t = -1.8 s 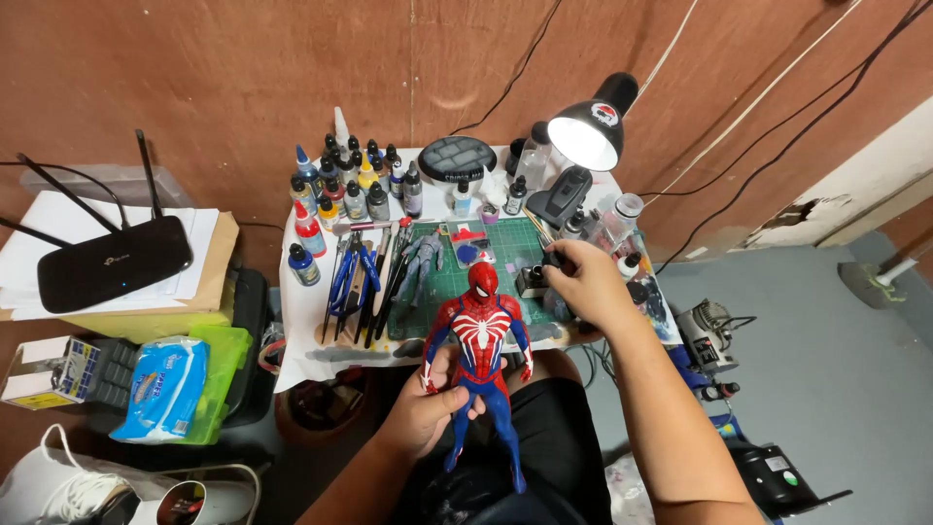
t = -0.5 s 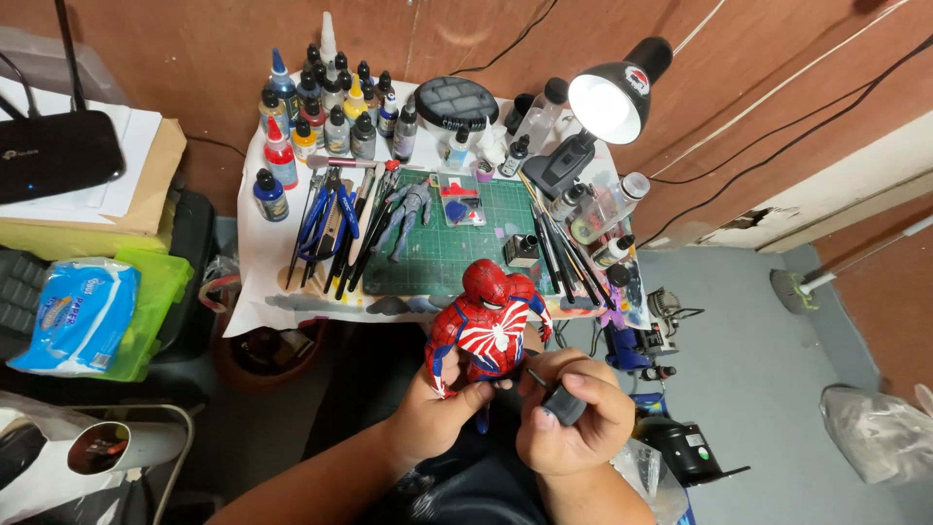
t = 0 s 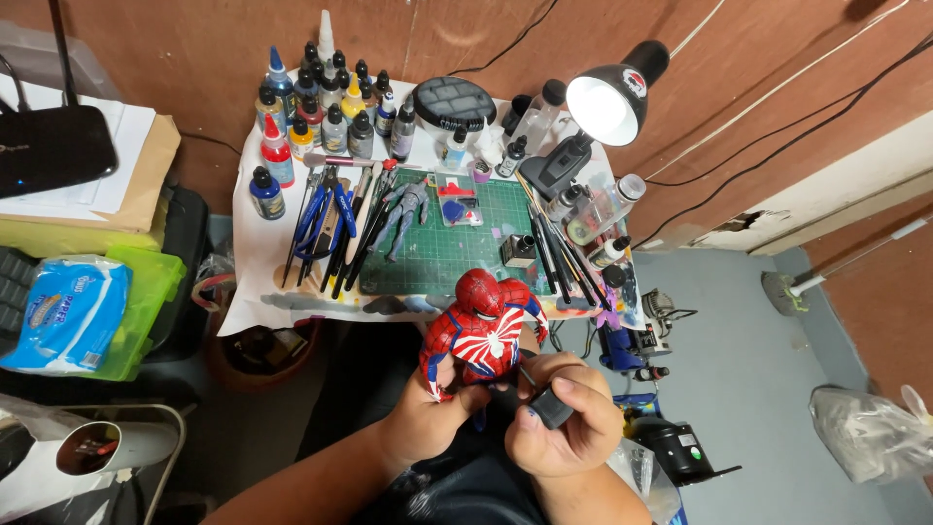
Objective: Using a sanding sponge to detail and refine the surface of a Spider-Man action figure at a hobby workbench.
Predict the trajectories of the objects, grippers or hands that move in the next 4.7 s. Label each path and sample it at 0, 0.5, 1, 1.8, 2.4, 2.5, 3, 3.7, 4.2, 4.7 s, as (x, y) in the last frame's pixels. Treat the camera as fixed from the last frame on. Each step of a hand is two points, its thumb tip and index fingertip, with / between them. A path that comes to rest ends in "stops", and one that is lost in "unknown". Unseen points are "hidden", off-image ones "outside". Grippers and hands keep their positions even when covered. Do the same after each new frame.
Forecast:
red and blue Spider-Man action figure: (484, 354) (476, 330) stops
black square cap with brush applicator: (550, 407) (539, 376) stops
left hand: (492, 387)/(496, 357) (494, 378)/(486, 324) (492, 381)/(482, 326) stops
right hand: (529, 407)/(561, 385) (517, 375)/(547, 355) stops

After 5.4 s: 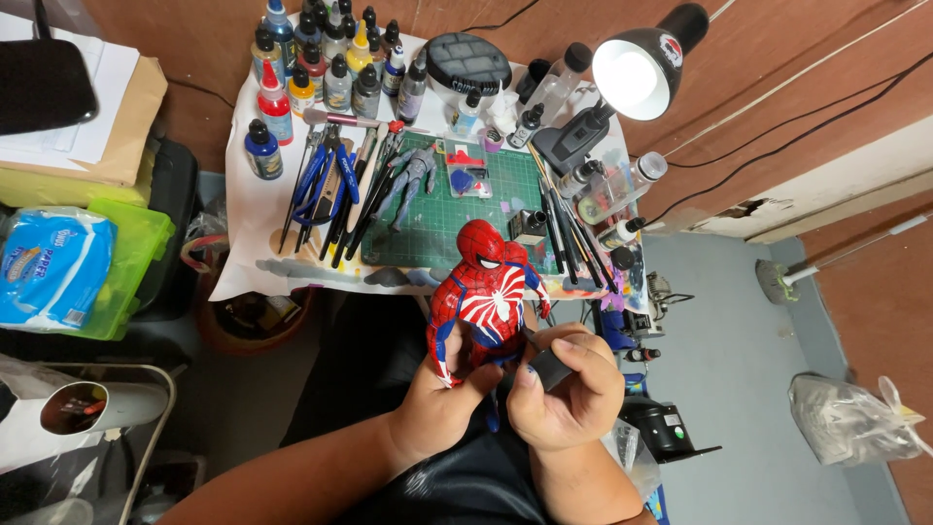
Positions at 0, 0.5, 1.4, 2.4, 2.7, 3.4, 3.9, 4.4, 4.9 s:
black square cap with brush applicator: (550, 367) (554, 370) (549, 369) (549, 369) (549, 368) (553, 372) (555, 374) (555, 405) (548, 406)
left hand: (502, 368)/(491, 305) (502, 368)/(493, 309) (502, 367)/(496, 311) (503, 368)/(494, 312) (501, 368)/(494, 311) (503, 368)/(497, 312) (503, 369)/(498, 316) (495, 372)/(504, 335) (496, 377)/(508, 334)
right hand: (529, 365)/(561, 349) (531, 367)/(565, 351) (527, 367)/(561, 347) (528, 367)/(563, 349) (525, 366)/(561, 347) (529, 371)/(565, 353) (532, 371)/(567, 355) (530, 404)/(568, 382) (520, 401)/(560, 384)

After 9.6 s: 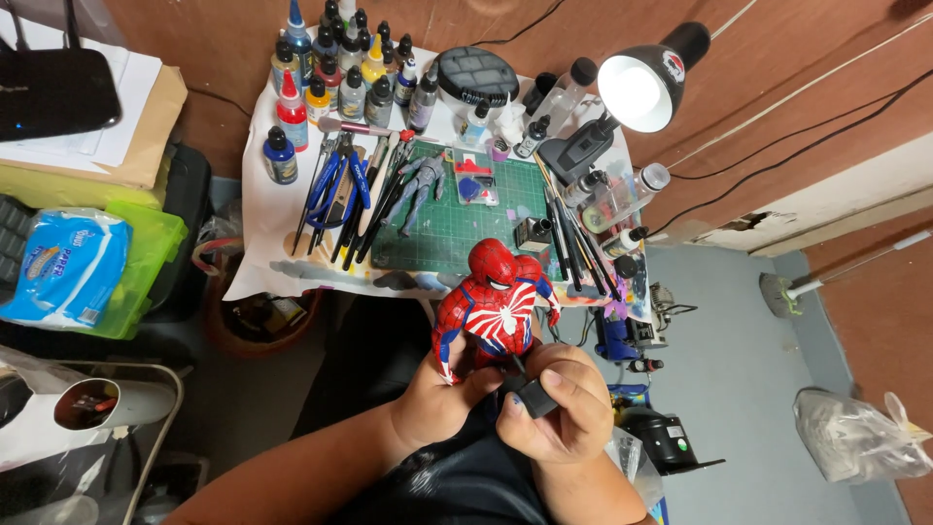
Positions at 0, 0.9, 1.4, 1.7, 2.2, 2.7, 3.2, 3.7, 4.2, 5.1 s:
red and blue Spider-Man action figure: (496, 327) (495, 327) (495, 327) (495, 327) (494, 327) (489, 297) (488, 305) (491, 301) (487, 295) (494, 324)
black square cap with brush applicator: (536, 398) (535, 396) (535, 398) (534, 396) (533, 396) (597, 394) (619, 393) (616, 385) (616, 383) (612, 391)
left hand: (500, 373)/(510, 325) (501, 371)/(511, 326) (502, 371)/(511, 329) (501, 371)/(510, 325) (501, 371)/(510, 324) (484, 339)/(490, 284) (481, 341)/(493, 296) (482, 338)/(497, 296) (477, 336)/(496, 296) (475, 356)/(456, 340)
right hand: (512, 396)/(548, 375) (511, 395)/(546, 375) (511, 396)/(546, 375) (511, 395)/(545, 375) (511, 394)/(546, 376) (577, 396)/(608, 376) (598, 395)/(627, 377) (596, 386)/(623, 369) (600, 380)/(625, 366) (593, 393)/(618, 373)

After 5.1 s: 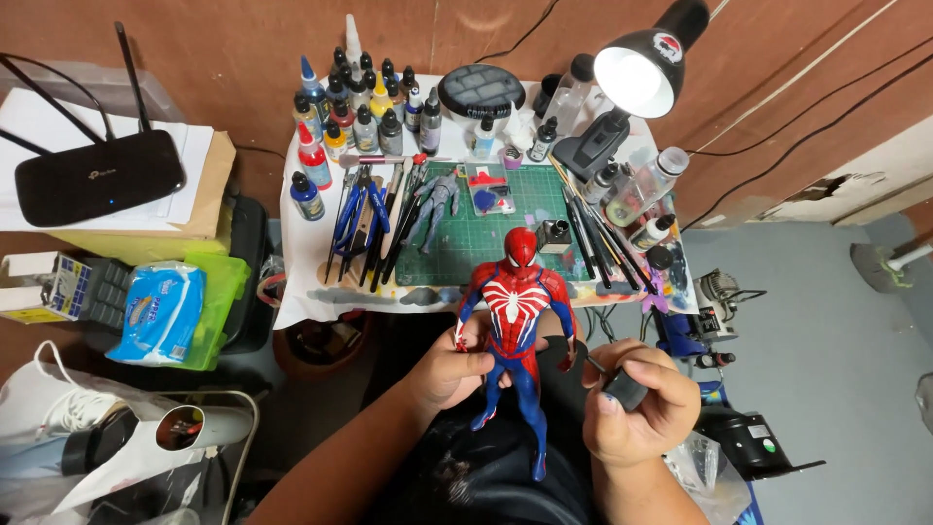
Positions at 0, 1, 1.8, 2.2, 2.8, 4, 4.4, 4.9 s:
red and blue Spider-Man action figure: (513, 331) (524, 342) (527, 356) (529, 357) (529, 358) (529, 357) (529, 356) (492, 328)
black square cap with brush applicator: (625, 389) (606, 396) (577, 418) (570, 420) (564, 417) (564, 415) (566, 415) (643, 309)
left hand: (495, 364)/(478, 349) (504, 386)/(514, 339) (510, 397)/(519, 351) (507, 398)/(520, 348) (508, 398)/(521, 349) (508, 397)/(519, 350) (508, 397)/(519, 348) (479, 363)/(484, 313)
right hand: (604, 393)/(631, 370) (587, 403)/(610, 375) (560, 426)/(580, 400) (553, 427)/(574, 400) (547, 425)/(570, 398) (544, 423)/(567, 396) (548, 424)/(571, 397) (627, 316)/(649, 298)

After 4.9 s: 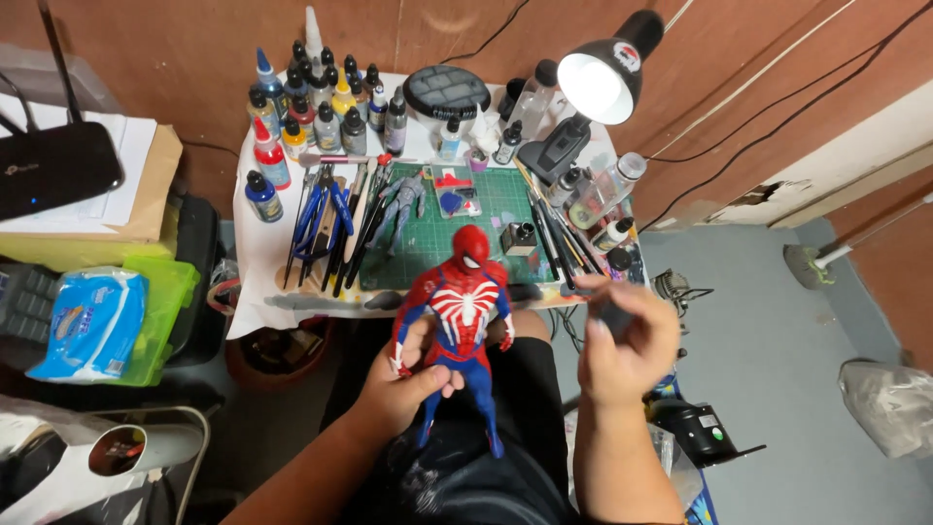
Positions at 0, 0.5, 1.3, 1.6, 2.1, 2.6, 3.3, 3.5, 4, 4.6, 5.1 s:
red and blue Spider-Man action figure: (461, 332) (440, 307) (445, 319) (448, 319) (489, 350) (496, 351) stops
black square cap with brush applicator: (609, 311) (541, 225) (545, 222) (562, 221) (610, 406) (578, 395) (560, 361) (556, 365) stops
left hand: (448, 369)/(452, 317) (431, 349)/(440, 305) (432, 362)/(445, 318) (434, 361)/(448, 312) (465, 393)/(475, 345) (480, 399)/(488, 346) (487, 407)/(493, 367) (487, 410)/(488, 358) stops
right hand: (594, 317)/(615, 299) (532, 232)/(532, 220) (539, 233)/(538, 214) (559, 229)/(558, 207) (590, 420)/(603, 380) (555, 406)/(572, 367) (547, 367)/(554, 339) (540, 374)/(550, 345) (537, 370)/(548, 341) stops

